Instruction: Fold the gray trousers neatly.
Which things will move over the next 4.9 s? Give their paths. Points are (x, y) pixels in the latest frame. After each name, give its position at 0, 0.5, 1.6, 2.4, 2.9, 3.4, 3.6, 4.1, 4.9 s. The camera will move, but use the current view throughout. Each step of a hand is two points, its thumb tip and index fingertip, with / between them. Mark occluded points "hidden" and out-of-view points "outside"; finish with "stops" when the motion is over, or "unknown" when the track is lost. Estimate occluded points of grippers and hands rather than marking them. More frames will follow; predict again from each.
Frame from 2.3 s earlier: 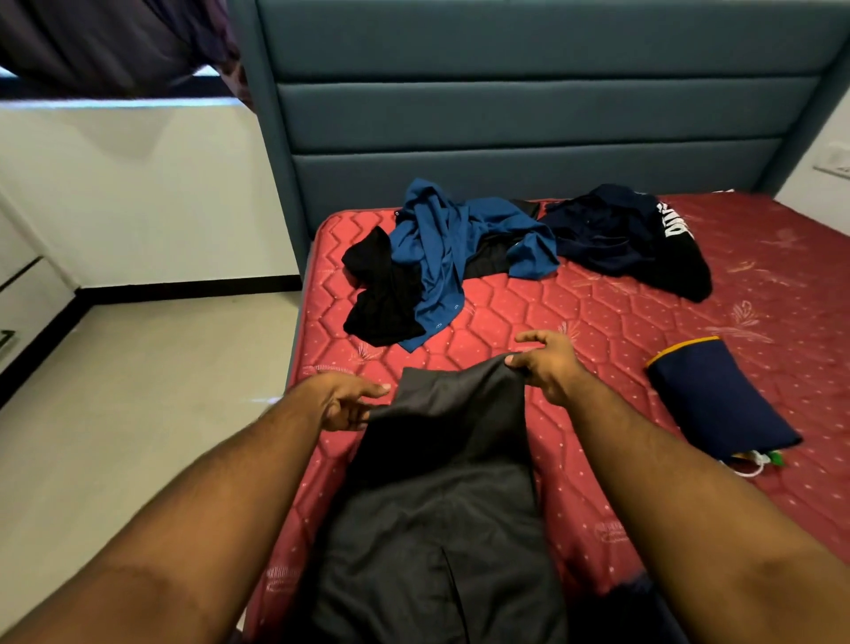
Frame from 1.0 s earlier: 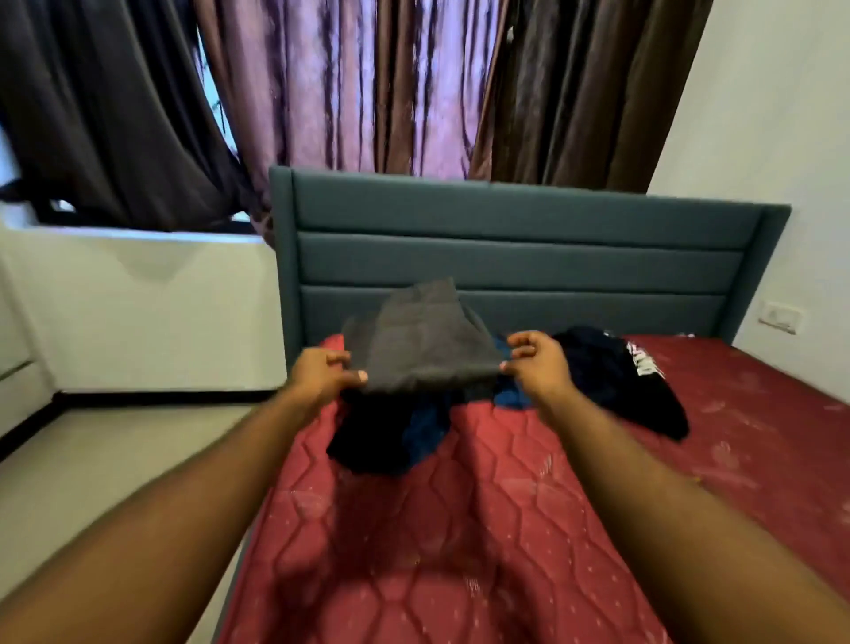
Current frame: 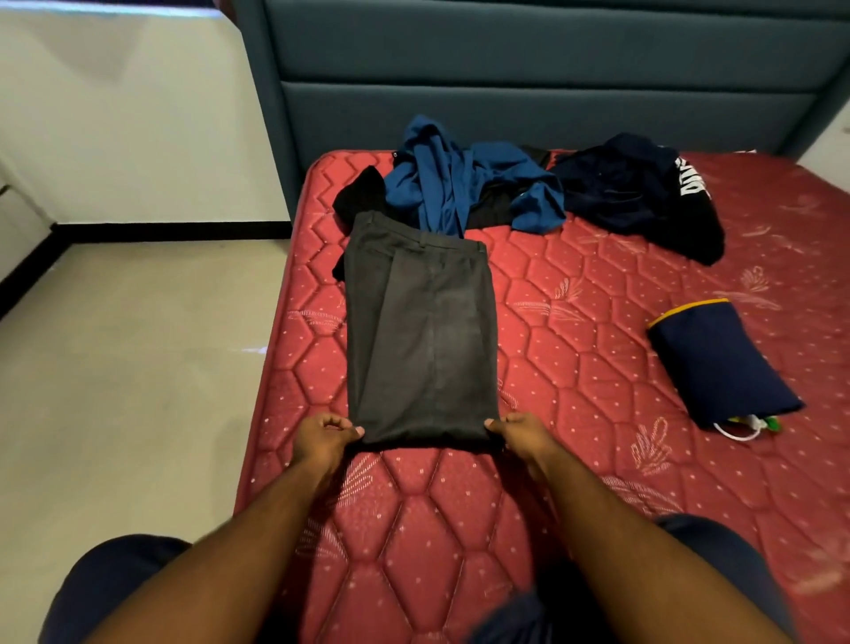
gray trousers: (422, 339) (421, 351) (422, 355) (412, 406) (413, 380) (410, 389) (412, 384) (416, 378) (484, 395)
left hand: (362, 432)/(353, 430) (365, 457)/(352, 456) (360, 479)/(359, 472) (341, 444)/(333, 445) (357, 289)/(359, 293) (406, 344)/(397, 325) (406, 353)/(400, 334) (387, 372)/(372, 346) (445, 386)/(440, 360)
right hand: (488, 426)/(498, 433) (487, 460)/(508, 466) (477, 504)/(479, 488) (514, 452)/(507, 450) (468, 292)/(464, 294) (414, 337)/(419, 322) (418, 339)/(425, 326) (454, 361)/(474, 338) (548, 379)/(543, 359)

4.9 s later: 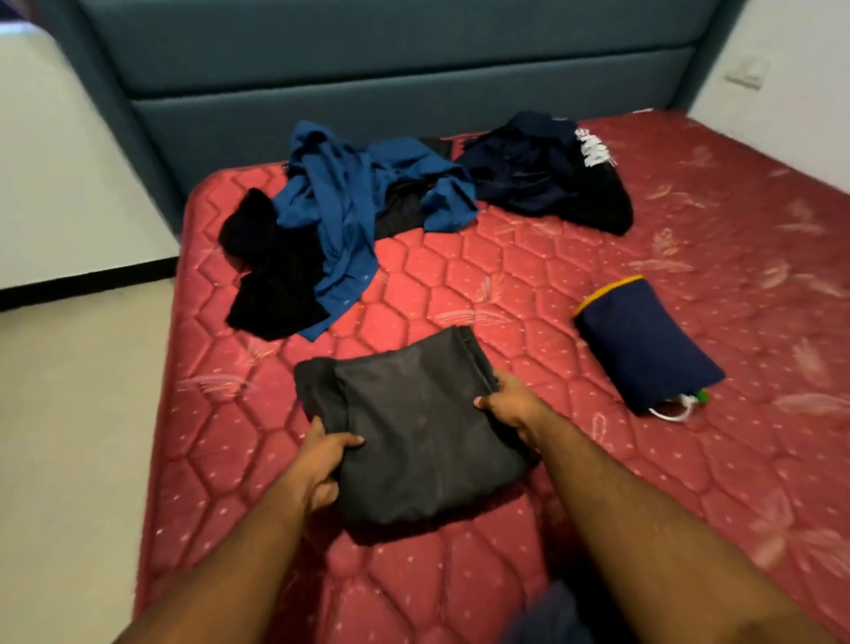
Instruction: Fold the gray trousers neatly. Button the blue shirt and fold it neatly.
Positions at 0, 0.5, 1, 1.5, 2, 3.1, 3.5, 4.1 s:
gray trousers: (417, 432) (746, 416) (757, 491) (731, 496) (696, 457) stops
folded navy garment with yellow trim: (644, 345) (644, 345) (644, 345) (634, 338) (608, 320) (623, 310) stops
blue button-up shirt: (348, 199) (348, 199) (348, 199) (348, 199) (348, 199) (348, 199) (347, 217) (351, 384)
left hand: (365, 442)/(356, 410) (693, 387)/(710, 324) (682, 458)/(693, 414) (635, 345)/(604, 340) (630, 317)/(616, 318) (309, 299)/(304, 280) (292, 281)/(285, 265) (337, 504)/(337, 507)
right hand: (478, 405)/(469, 383) (835, 437)/(841, 405) (848, 538)/outside (705, 383)/(709, 368) (654, 308)/(650, 308) (355, 306)/(333, 276) (355, 306)/(350, 305) (396, 495)/(384, 492)

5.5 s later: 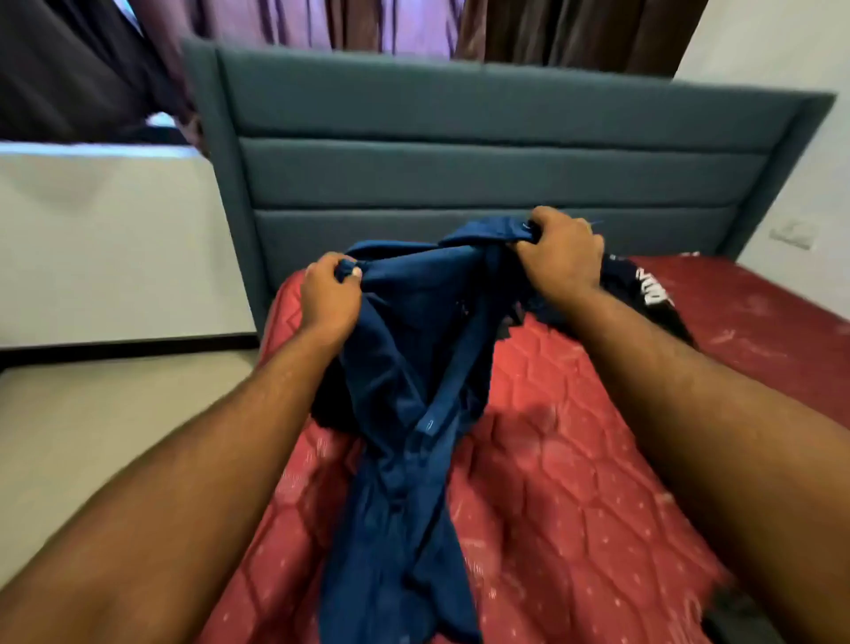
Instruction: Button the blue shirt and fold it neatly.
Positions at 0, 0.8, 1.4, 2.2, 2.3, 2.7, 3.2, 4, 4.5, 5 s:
blue button-up shirt: (414, 398) (392, 516) (413, 464) (399, 487) (410, 474) (413, 381) outside outside outside outside
left hand: (356, 272)/(353, 267) outside (341, 494)/(350, 473) unknown
right hand: (522, 235)/(530, 228) (473, 633)/(471, 632) (539, 459)/(534, 453) outside unknown

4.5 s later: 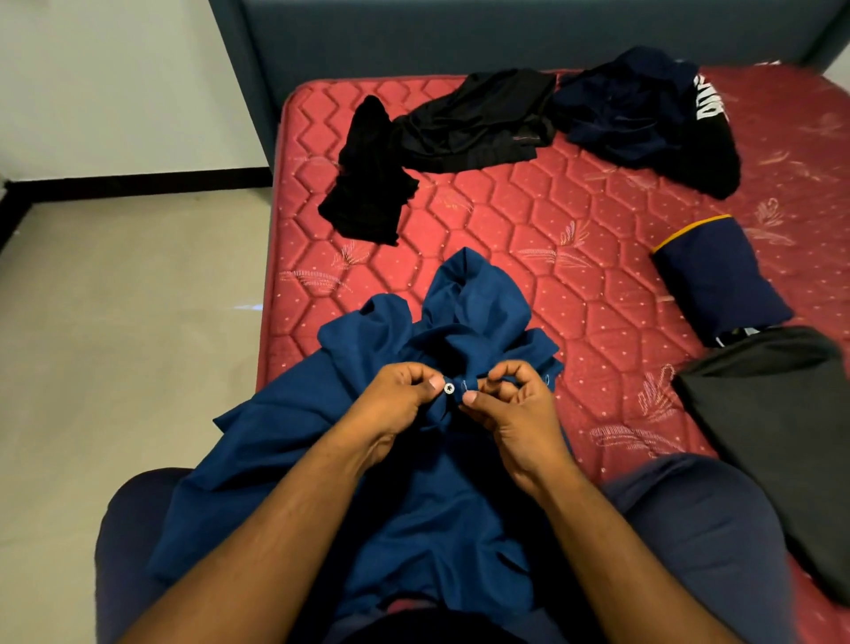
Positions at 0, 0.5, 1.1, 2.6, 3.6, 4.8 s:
blue button-up shirt: (418, 451) (424, 454) (427, 454) (421, 458) (419, 428) (413, 406)
left hand: (442, 379)/(449, 387) (447, 389)/(457, 400) (460, 379)/(465, 390) (443, 380)/(450, 397) (377, 285)/(363, 277) (350, 280)/(357, 252)
right hand: (463, 399)/(490, 379) (463, 404)/(487, 393) (469, 397)/(481, 387) (457, 398)/(468, 391) (447, 365)/(454, 354) (454, 267)/(453, 267)

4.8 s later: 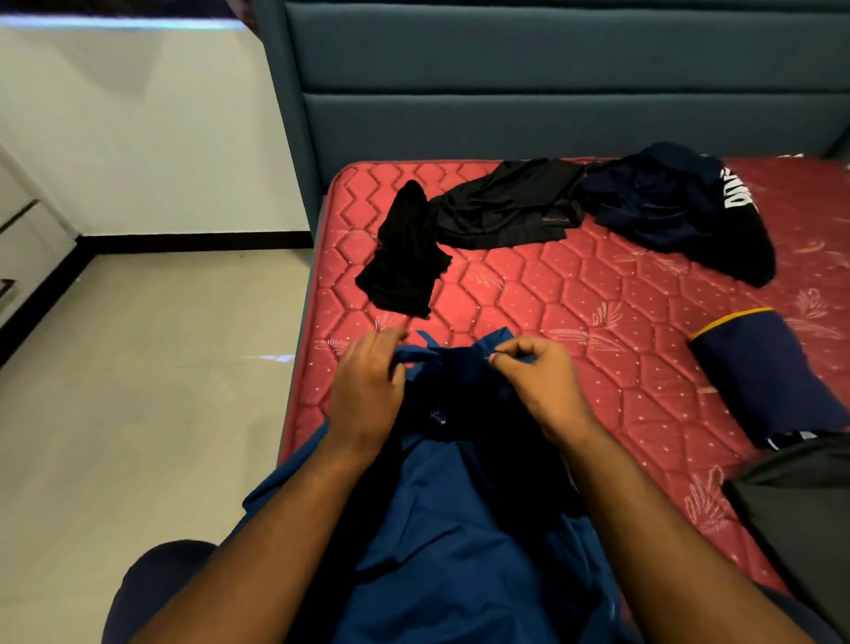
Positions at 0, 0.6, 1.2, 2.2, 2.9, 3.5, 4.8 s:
blue button-up shirt: (445, 505) (427, 558) (440, 576) (445, 561) stops
left hand: (388, 365)/(397, 338) (404, 526)/(402, 505) (418, 442)/(428, 419) (470, 468)/(479, 455) (465, 478)/(473, 469) (473, 490)/(478, 480) (476, 477)/(482, 477)
right hand: (491, 357)/(491, 359) (465, 517)/(470, 521) (501, 451)/(506, 450) (483, 471)/(481, 458) (481, 485)/(483, 478) stops

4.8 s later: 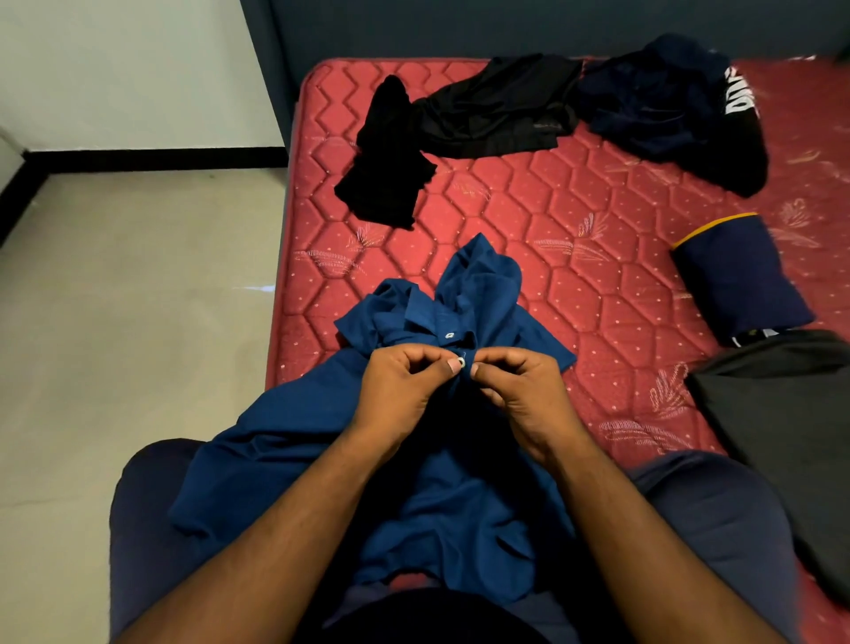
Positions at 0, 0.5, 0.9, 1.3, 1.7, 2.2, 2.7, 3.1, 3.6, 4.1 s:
blue button-up shirt: (425, 432) (426, 430) (426, 433) (423, 433) (423, 434) (420, 439) (415, 271) (411, 386) stops
left hand: (456, 359)/(462, 359) (455, 365)/(470, 364) (437, 357)/(452, 361) (433, 351)/(442, 361) (443, 353)/(453, 359) (408, 406)/(377, 417) outside (430, 360)/(442, 356) (444, 371)/(445, 362) (449, 364)/(455, 350)
right hand: (464, 368)/(462, 362) (465, 374)/(470, 381) (452, 371)/(448, 379) (447, 362)/(453, 360) (458, 354)/(457, 365) (483, 416)/(476, 412) outside (441, 352)/(464, 374) (462, 355)/(462, 350) (450, 363)/(450, 358)

